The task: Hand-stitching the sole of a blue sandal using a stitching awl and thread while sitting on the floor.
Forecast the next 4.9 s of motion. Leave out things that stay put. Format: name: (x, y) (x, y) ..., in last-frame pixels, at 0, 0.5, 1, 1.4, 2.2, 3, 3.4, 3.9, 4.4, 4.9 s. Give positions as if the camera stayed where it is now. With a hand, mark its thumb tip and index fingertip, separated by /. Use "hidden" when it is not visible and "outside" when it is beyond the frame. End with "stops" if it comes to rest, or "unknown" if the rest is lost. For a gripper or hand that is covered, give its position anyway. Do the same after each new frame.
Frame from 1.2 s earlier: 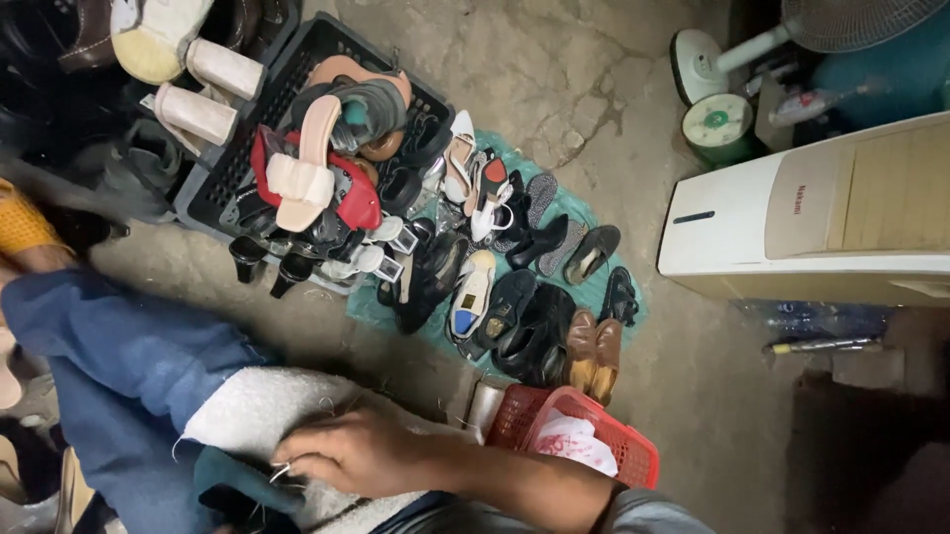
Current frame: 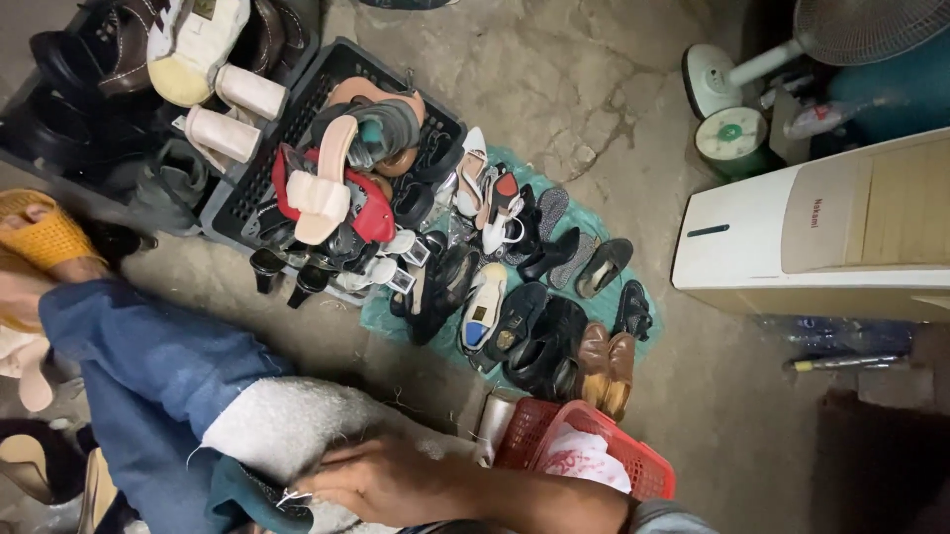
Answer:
blue sandal: (255, 500) (255, 506) (286, 496) (286, 496) (302, 460) (320, 457) (320, 457) (316, 453) (313, 446) (373, 428)
stitching awl: hidden hidden hidden outside (314, 519) outside outside outside (297, 529) outside
white thread: (291, 497) (289, 510) (306, 528) outside outside outside outside (279, 529) outside outside
right hand: (330, 496)/(299, 487) (324, 500)/(301, 503) (378, 496)/(361, 493) (482, 400)/(453, 393) (344, 484)/(325, 442) (425, 363)/(422, 361) (392, 423)/(383, 390) (397, 391)/(401, 420) (345, 485)/(333, 459) (411, 461)/(423, 465)

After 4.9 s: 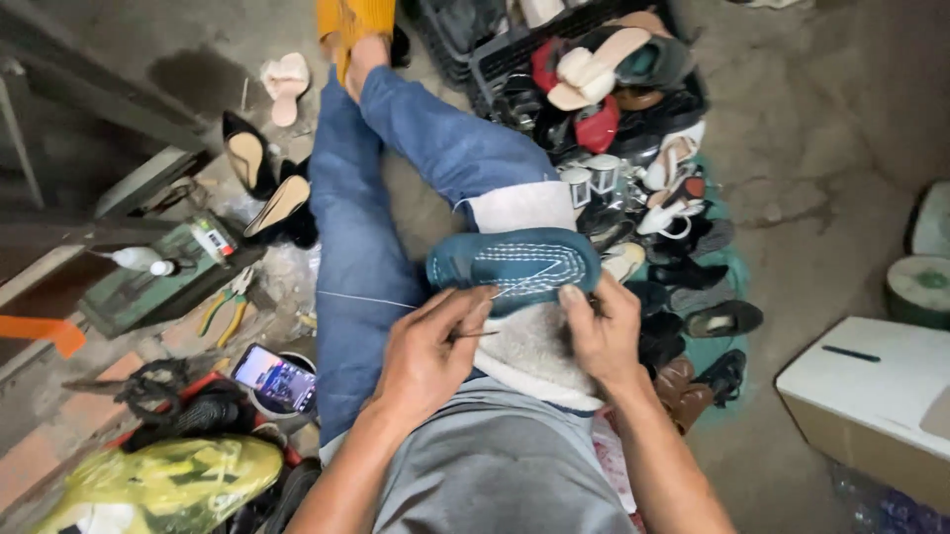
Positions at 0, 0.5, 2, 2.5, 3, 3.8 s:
blue sandal: (514, 267) (542, 306) (510, 281) (524, 300) (512, 310) (501, 304)
stitching awl: (463, 335) (443, 386) hidden hidden hidden hidden
white thread: (438, 304) (481, 330) (413, 313) (453, 285) (460, 286) (439, 295)
left hand: (477, 311)/(496, 298) (471, 359)/(482, 332) (477, 322)/(499, 278) (510, 309)/(538, 270) (510, 321)/(538, 287) (495, 323)/(522, 281)
right hand: (563, 287)/(563, 301) (625, 309)/(602, 304) (541, 274)/(539, 275) (554, 295)/(563, 296) (551, 304)/(568, 303) (540, 300)/(554, 302)

